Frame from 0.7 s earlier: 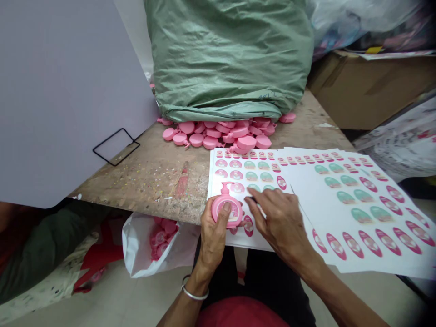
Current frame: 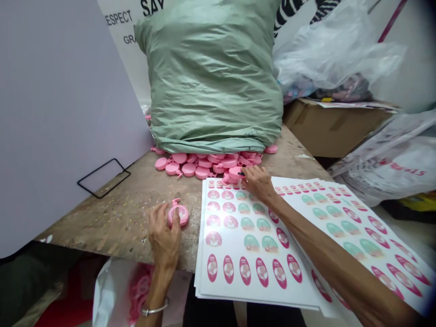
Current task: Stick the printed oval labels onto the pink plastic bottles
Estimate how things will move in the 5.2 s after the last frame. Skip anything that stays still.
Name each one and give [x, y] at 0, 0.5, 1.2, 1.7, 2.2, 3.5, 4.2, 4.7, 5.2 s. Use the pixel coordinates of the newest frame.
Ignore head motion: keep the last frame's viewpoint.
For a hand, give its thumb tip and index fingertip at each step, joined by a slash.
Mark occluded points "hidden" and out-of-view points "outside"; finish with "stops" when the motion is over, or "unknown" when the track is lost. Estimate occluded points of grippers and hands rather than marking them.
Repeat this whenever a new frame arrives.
pink plastic pump bottle: [236, 174] [220, 237] [209, 217] [212, 214] [210, 214] [222, 228] [223, 227] [224, 230] [224, 238]
black tweezers: [243, 174] [237, 255] [227, 232] [230, 235] [228, 234] [242, 226] [241, 224] [244, 224] [240, 207]
pink oval label: [214, 240] [214, 240] [214, 240] [214, 240] [213, 239] [223, 230] [223, 229] [225, 229] [224, 237]
left hand: [179, 210]/[174, 203] [224, 225]/[229, 226] [213, 208]/[211, 206] [218, 206]/[216, 205] [216, 206]/[213, 203] [206, 208]/[224, 208] [207, 207]/[225, 207] [232, 225]/[231, 213] [216, 222]/[223, 219]
right hand: [245, 177]/[241, 172] [240, 251]/[222, 236] [227, 231]/[228, 233] [223, 235]/[227, 236] [226, 231]/[228, 234] [236, 227]/[232, 220] [236, 226]/[233, 220] [237, 225]/[234, 220] [225, 218]/[234, 195]

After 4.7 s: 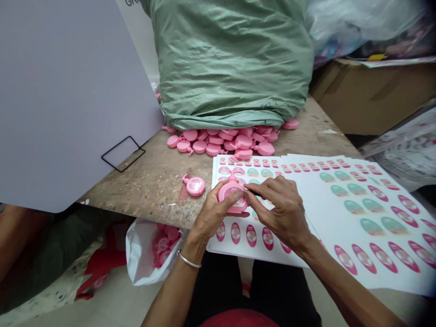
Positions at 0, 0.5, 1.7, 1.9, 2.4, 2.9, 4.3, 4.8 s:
pink plastic pump bottle: [232, 197] [232, 206] [185, 188] stops
pink plastic pump bottle: hidden hidden [220, 190] [226, 192] [222, 190] [238, 197] stops
black tweezers: [253, 192] [250, 178] [253, 186] [254, 192] [253, 194] [265, 192] [264, 194] [269, 181]
pink oval label: [234, 196] [232, 205] [185, 187] stops
left hand: [240, 191]/[241, 182] [225, 190]/[232, 189] [225, 182]/[224, 178] [229, 183]/[229, 182] [223, 181]/[224, 179] [224, 181]/[240, 183] [223, 180]/[243, 183] [242, 190]/[241, 188]
right hand: [246, 193]/[243, 188] [234, 188]/[244, 167] [253, 182]/[253, 185] [253, 190]/[255, 194] [247, 193]/[254, 196] [253, 191]/[247, 188] [255, 194]/[249, 191] [257, 187]/[257, 177]

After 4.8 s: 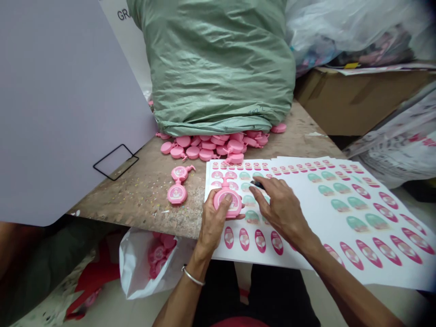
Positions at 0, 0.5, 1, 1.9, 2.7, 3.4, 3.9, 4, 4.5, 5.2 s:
pink plastic pump bottle: [177, 194] [173, 192] [148, 173] stops
pink plastic pump bottle: [228, 202] [187, 195] [181, 191] stops
pink plastic pump bottle: hidden [235, 158] [218, 176] [205, 206] [202, 206] [213, 210] [212, 208] [212, 207] [211, 205] [183, 192]
black tweezers: [258, 184] [245, 161] [240, 173] [230, 196] [234, 199] [240, 204] [238, 202] [238, 202] [234, 180] [233, 196]
pink oval label: [229, 201] [189, 194] [182, 189] stops
pink oval label: hidden [216, 197] [216, 197] [216, 197] [218, 186] [214, 209] [212, 207] [212, 206] [212, 205] [183, 191]
left hand: [232, 194]/[231, 192] [188, 186]/[187, 191] [211, 182]/[214, 178] [206, 196]/[210, 192] [202, 196]/[205, 191] [199, 193]/[217, 194] [195, 192]/[215, 192] [199, 192]/[216, 193] [200, 193]/[208, 201] [217, 178]/[217, 177]
right hand: [246, 190]/[246, 180] [242, 167]/[243, 159] [225, 169]/[226, 176] [226, 194]/[230, 198] [226, 184]/[229, 188] [223, 204]/[220, 200] [221, 203]/[219, 199] [222, 202]/[219, 198] [224, 185]/[231, 171] [226, 172]/[232, 187]

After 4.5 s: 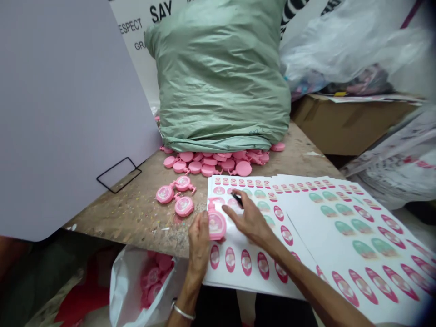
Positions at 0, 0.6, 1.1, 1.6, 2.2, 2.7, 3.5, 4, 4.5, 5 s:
pink plastic pump bottle: [215, 224] [186, 209] [186, 209] [186, 209] [186, 209] [186, 209] [186, 209] [179, 203] [173, 197] [173, 197]
pink plastic pump bottle: hidden [217, 195] [223, 205] [225, 206] [226, 209] [227, 209] [228, 209] [196, 209] [184, 208] [184, 208]
black tweezers: [237, 198] [237, 215] [247, 197] [248, 199] [255, 202] [252, 206] [250, 205] [226, 174] [228, 184] [230, 197]
pink oval label: [215, 223] [186, 208] [186, 208] [186, 208] [186, 208] [186, 208] [186, 208] [179, 203] [173, 196] [173, 196]
pink oval label: [235, 202] [235, 202] [235, 202] [237, 202] [231, 203] [228, 209] [230, 210] [197, 208] [191, 208] [185, 207]
left hand: [204, 211]/[211, 219] [221, 196]/[221, 194] [230, 196]/[226, 196] [231, 197]/[228, 197] [215, 193]/[228, 195] [215, 194]/[228, 194] [229, 198]/[232, 198] [195, 200]/[194, 201] [215, 202]/[211, 186] [208, 194]/[209, 194]
right hand: [228, 203]/[234, 188] [230, 190]/[235, 205] [246, 195]/[247, 198] [242, 199]/[246, 199] [242, 200]/[238, 198] [240, 205]/[235, 202] [239, 204]/[238, 198] [223, 176]/[224, 174] [221, 189]/[227, 191] [231, 197]/[231, 199]

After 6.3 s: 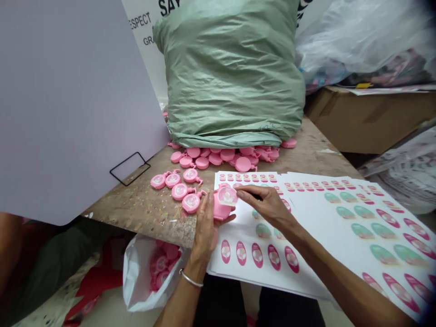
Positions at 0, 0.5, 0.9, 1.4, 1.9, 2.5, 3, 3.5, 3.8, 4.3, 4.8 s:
pink plastic pump bottle: [190, 175] [190, 175] [190, 175] [190, 175] [190, 175] [190, 175] [190, 175] [190, 175] [190, 175] [190, 175] [176, 191]
pink plastic pump bottle: [158, 182] [158, 182] [158, 182] [158, 182] [158, 182] [158, 182] [158, 182] [158, 182] [158, 182] [157, 181] [147, 196]
pink plastic pump bottle: [172, 180] [172, 180] [172, 180] [172, 180] [172, 180] [172, 180] [172, 180] [172, 180] [172, 180] [172, 180] [160, 189]
pink plastic pump bottle: [180, 192] [180, 192] [180, 192] [180, 192] [180, 192] [180, 192] [180, 192] [180, 192] [180, 192] [180, 192] [159, 204]
pink plastic pump bottle: [191, 203] [191, 203] [191, 203] [191, 203] [191, 203] [191, 203] [191, 203] [191, 203] [191, 203] [191, 203] [171, 216]
pink plastic pump bottle: [221, 206] [237, 219] [240, 222] [241, 220] [242, 218] [240, 217] [240, 218] [239, 219] [171, 216] [160, 209] [148, 221]
black tweezers: [252, 194] [258, 211] [263, 213] [269, 214] [269, 214] [267, 213] [268, 213] [253, 198] [258, 202] [240, 197] [240, 197]
pink oval label: [190, 174] [190, 174] [190, 174] [190, 174] [190, 174] [190, 174] [190, 174] [190, 174] [190, 174] [190, 174] [176, 190]
pink oval label: [158, 181] [158, 181] [158, 181] [158, 181] [158, 181] [158, 181] [158, 181] [158, 181] [158, 181] [157, 180] [147, 195]
pink oval label: [172, 179] [172, 179] [172, 179] [172, 179] [172, 179] [172, 179] [172, 179] [172, 179] [172, 179] [172, 179] [160, 188]
pink oval label: [180, 191] [180, 191] [180, 191] [180, 191] [180, 191] [180, 191] [180, 191] [180, 191] [180, 191] [180, 191] [159, 203]
pink oval label: [191, 202] [191, 202] [191, 202] [191, 202] [191, 202] [191, 202] [191, 202] [191, 202] [191, 202] [191, 202] [171, 215]
pink oval label: [228, 195] [231, 212] [237, 206] [243, 218] [243, 217] [242, 216] [241, 217] [239, 218] [171, 215] [159, 207] [148, 220]
left hand: [213, 195]/[216, 190] [225, 201]/[235, 197] [230, 207]/[242, 202] [227, 203]/[244, 203] [227, 202]/[245, 202] [226, 201]/[244, 201] [228, 201]/[244, 200] [231, 208]/[236, 208] [169, 206]/[171, 208] [155, 182]/[156, 176] [145, 187]/[156, 188]
right hand: [239, 192]/[234, 191] [243, 209]/[238, 204] [248, 206]/[244, 206] [255, 215]/[249, 209] [255, 214]/[250, 206] [253, 214]/[249, 207] [253, 212]/[249, 207] [240, 206]/[252, 184] [251, 202]/[253, 194] [199, 217]/[194, 179] [171, 233]/[166, 196]

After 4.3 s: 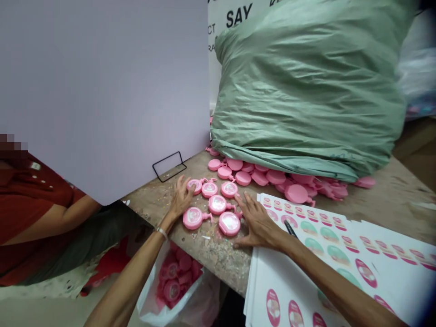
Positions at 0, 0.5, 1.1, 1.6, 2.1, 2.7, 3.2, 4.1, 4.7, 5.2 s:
pink plastic pump bottle: [230, 189] [212, 203] hidden hidden hidden hidden hidden hidden hidden hidden
pink plastic pump bottle: [194, 186] [182, 200] hidden hidden hidden hidden hidden hidden hidden hidden
pink plastic pump bottle: [209, 189] [197, 196] hidden hidden hidden hidden hidden hidden hidden hidden
pink plastic pump bottle: [217, 204] [194, 213] hidden hidden hidden hidden hidden hidden hidden hidden
pink plastic pump bottle: [230, 223] [205, 232] hidden hidden hidden hidden hidden hidden hidden hidden
pink plastic pump bottle: [193, 218] [179, 228] hidden hidden hidden hidden hidden hidden hidden hidden
pink plastic pump bottle: hidden hidden hidden hidden [288, 177] [272, 214] [271, 270] [284, 231] [283, 227] [310, 253]
black tweezers: [290, 229] [290, 229] [290, 229] [295, 236] [357, 250] [408, 312] outside [306, 232] [324, 233] [347, 260]
pink oval label: [230, 188] [212, 202] hidden hidden hidden hidden hidden hidden hidden hidden
pink oval label: [194, 185] [182, 199] hidden hidden hidden hidden hidden hidden hidden hidden
pink oval label: [209, 188] [197, 195] hidden hidden hidden hidden hidden hidden hidden hidden
pink oval label: [217, 203] [194, 212] hidden hidden hidden hidden hidden hidden hidden hidden
pink oval label: [230, 222] [205, 230] hidden hidden hidden hidden hidden hidden hidden hidden
pink oval label: [193, 216] [179, 227] hidden hidden hidden hidden hidden hidden hidden hidden
pink oval label: [289, 221] [289, 221] [289, 221] [289, 221] [289, 221] [289, 221] [289, 221] [289, 221] [300, 223] [313, 252]
left hand: [195, 188]/[194, 180] [186, 191]/[193, 194] [145, 261]/[157, 258] [176, 250]/[177, 258] [307, 205]/[295, 192] [292, 216]/[272, 211] [288, 267]/[273, 254] [291, 220]/[284, 219] [292, 218]/[285, 218] [294, 224]/[317, 238]
right hand: [236, 244]/[237, 196] [202, 253]/[202, 207] [174, 286]/[164, 273] [294, 235]/[292, 238] [372, 258]/[366, 252] [407, 319]/[413, 312] outside/[402, 318] [311, 231]/[309, 235] [320, 226]/[322, 231] [343, 258]/[330, 249]

